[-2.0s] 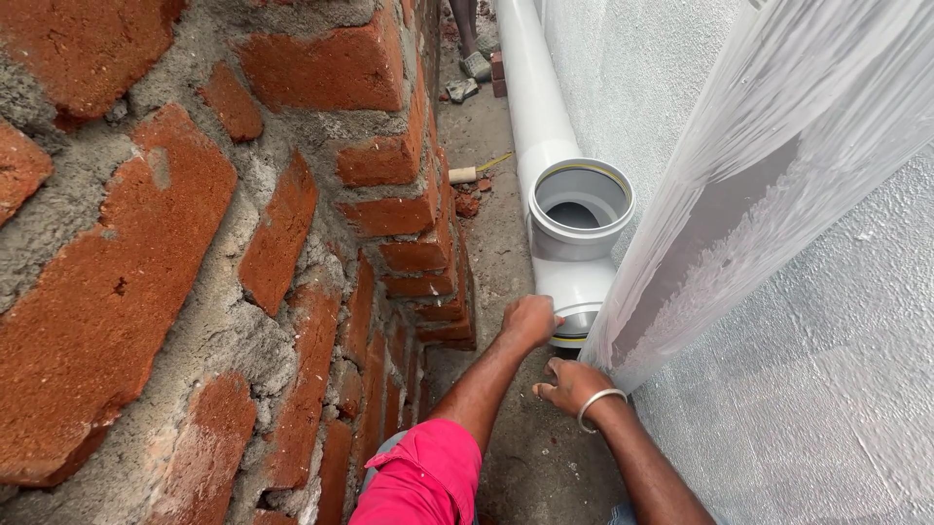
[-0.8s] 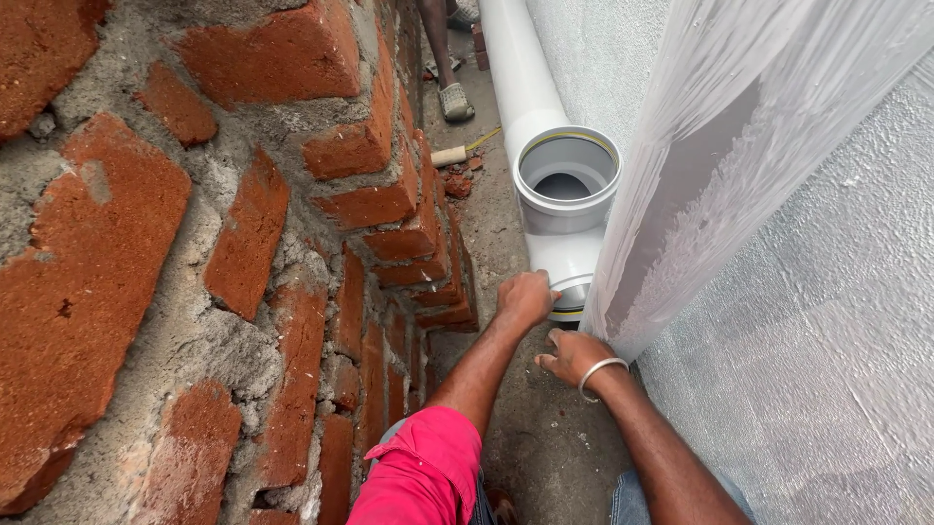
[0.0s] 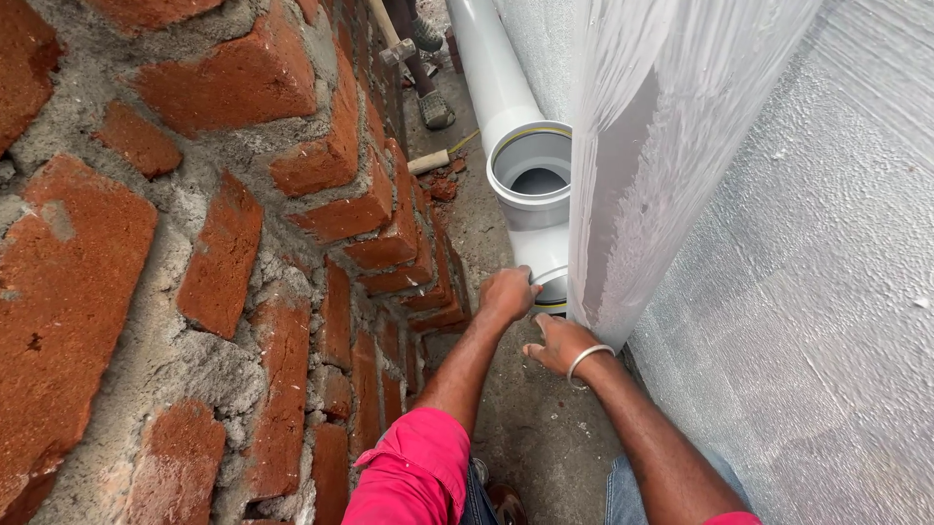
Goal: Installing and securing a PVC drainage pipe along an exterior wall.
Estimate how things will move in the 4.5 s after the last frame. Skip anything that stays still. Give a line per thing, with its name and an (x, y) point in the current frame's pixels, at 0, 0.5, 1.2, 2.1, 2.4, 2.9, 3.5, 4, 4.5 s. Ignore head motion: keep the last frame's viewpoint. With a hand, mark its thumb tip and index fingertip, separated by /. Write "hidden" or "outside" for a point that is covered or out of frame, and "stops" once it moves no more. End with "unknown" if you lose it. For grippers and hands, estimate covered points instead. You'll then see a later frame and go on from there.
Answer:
left hand: (542, 289)/(526, 289) (545, 290)/(530, 288) (544, 290)/(530, 290) (544, 289)/(529, 289) (545, 292)/(529, 290) (548, 291)/(531, 287) (550, 294)/(530, 289) (551, 293)/(532, 286) (539, 248)/(531, 246)

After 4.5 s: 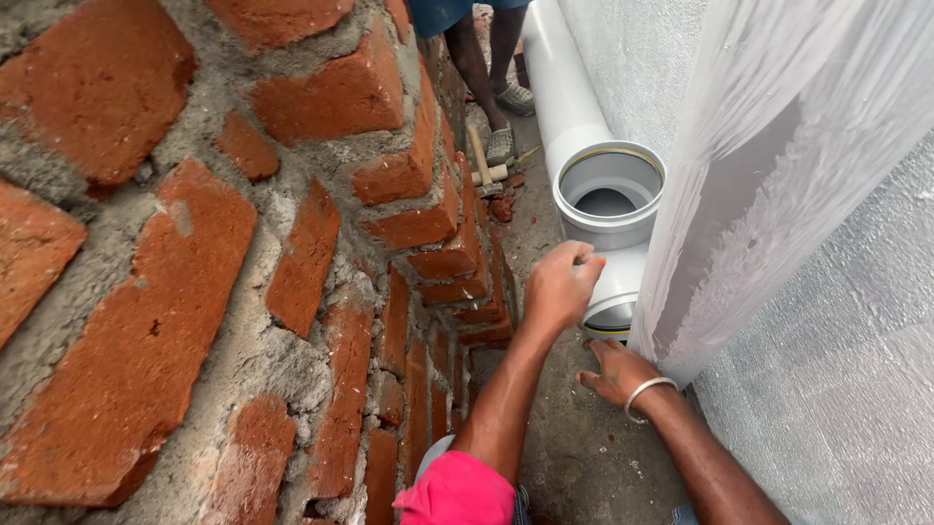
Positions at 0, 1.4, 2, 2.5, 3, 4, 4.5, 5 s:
left hand: (600, 261)/(591, 259) (648, 281)/(615, 253) (621, 309)/(600, 288) (586, 302)/(577, 297) (603, 310)/(583, 304) (608, 312)/(586, 305) stops

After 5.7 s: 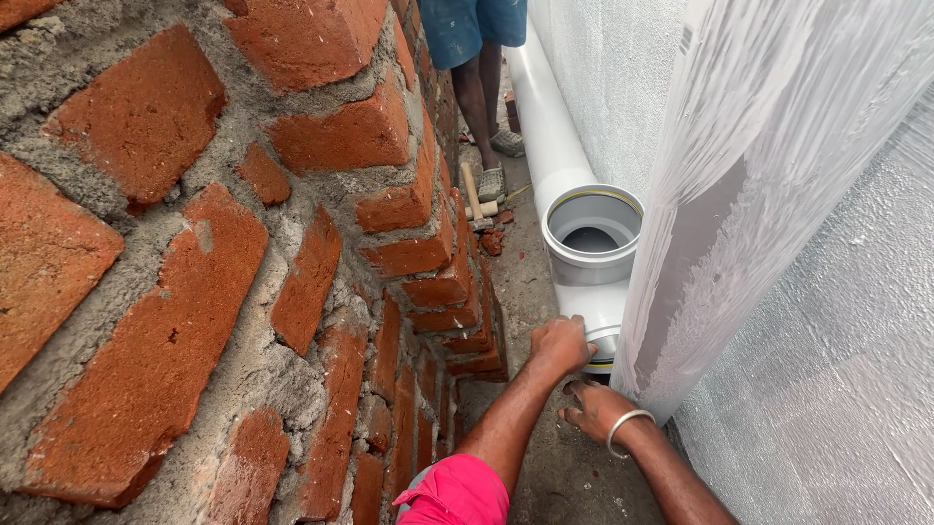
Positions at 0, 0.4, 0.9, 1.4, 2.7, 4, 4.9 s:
white PVC drain pipe with tee fitting: (588, 246) (591, 251) (591, 244) (592, 250) (606, 252) (592, 247) (592, 248)
left hand: (597, 352)/(575, 334) (597, 358)/(575, 334) (600, 349)/(581, 330) (607, 356)/(587, 344) (616, 361)/(592, 351) (601, 352)/(578, 340) (600, 352)/(577, 336)

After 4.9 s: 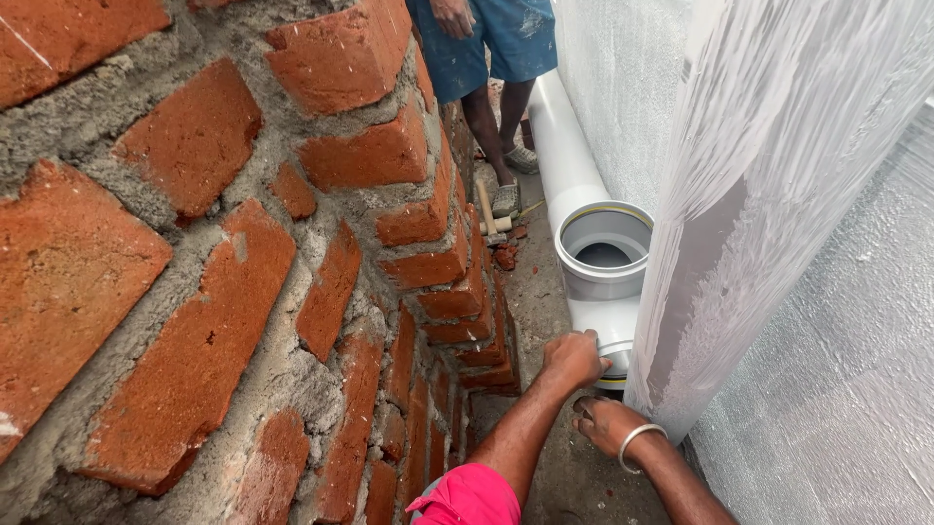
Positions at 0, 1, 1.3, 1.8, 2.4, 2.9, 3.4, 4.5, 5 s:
white PVC drain pipe with tee fitting: (601, 261) (607, 261) (602, 261) (602, 262) (600, 283) (600, 266) stops
left hand: (610, 365)/(587, 348) (623, 368)/(599, 350) (615, 368)/(593, 353) (614, 369)/(592, 351) (611, 388)/(587, 364) (612, 368)/(589, 346) (603, 363)/(585, 353) stops
right hand: (574, 426)/(580, 412) (582, 427)/(585, 412) (578, 429)/(583, 418) (578, 427)/(581, 417) (574, 450)/(578, 433) (574, 434)/(579, 414) (576, 435)/(589, 428) (581, 429)/(591, 418) (581, 429)/(591, 420)

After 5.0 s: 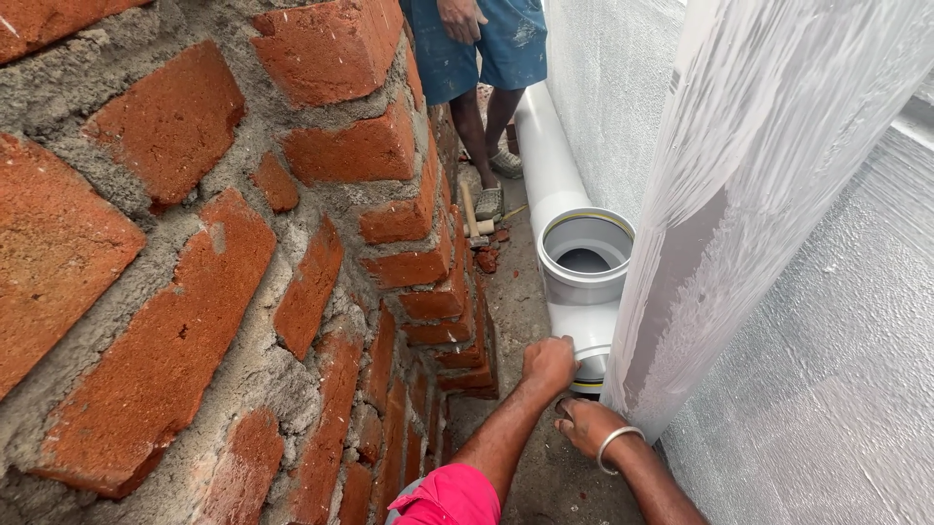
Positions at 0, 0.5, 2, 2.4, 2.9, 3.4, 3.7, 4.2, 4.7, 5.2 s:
white PVC drain pipe with tee fitting: (582, 265) (582, 265) (569, 265) stops

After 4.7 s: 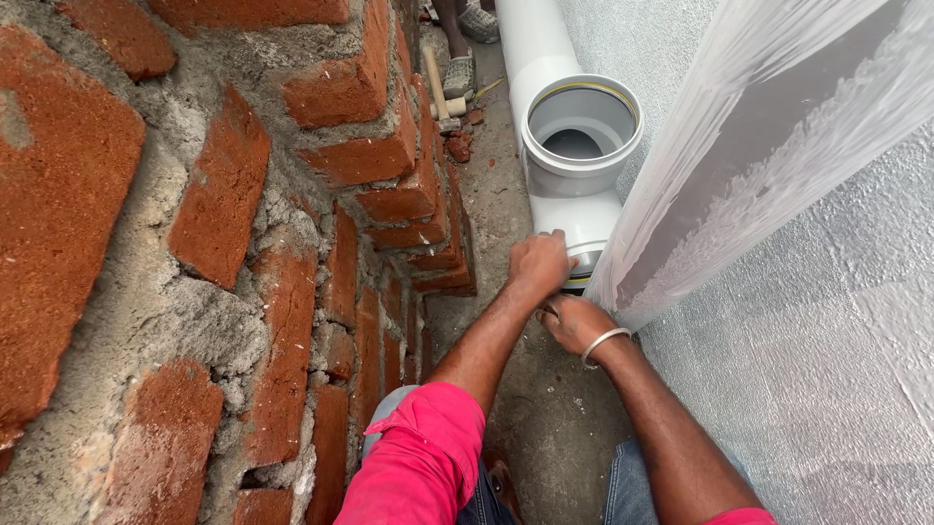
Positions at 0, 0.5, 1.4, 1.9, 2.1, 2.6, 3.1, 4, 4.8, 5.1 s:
white PVC drain pipe with tee fitting: (574, 150) (571, 150) (577, 152) (583, 150) (586, 214) (586, 214) (586, 214) (586, 214) (579, 144) (582, 142)
left hand: (579, 262)/(557, 250) (588, 261)/(578, 249) (591, 262)/(573, 249) (565, 262)/(547, 250) (583, 224)/(564, 204) (519, 179)/(524, 177) (530, 167)/(492, 152) (535, 197)/(495, 151) (584, 263)/(567, 242) (575, 266)/(557, 253)
right hand: (541, 318)/(544, 309) (539, 317)/(552, 327) (542, 320)/(547, 324) (544, 322)/(551, 315) (550, 319)/(551, 297) (553, 322)/(555, 287) (556, 320)/(559, 273) (549, 308)/(551, 275) (553, 315)/(564, 310) (553, 315)/(565, 308)

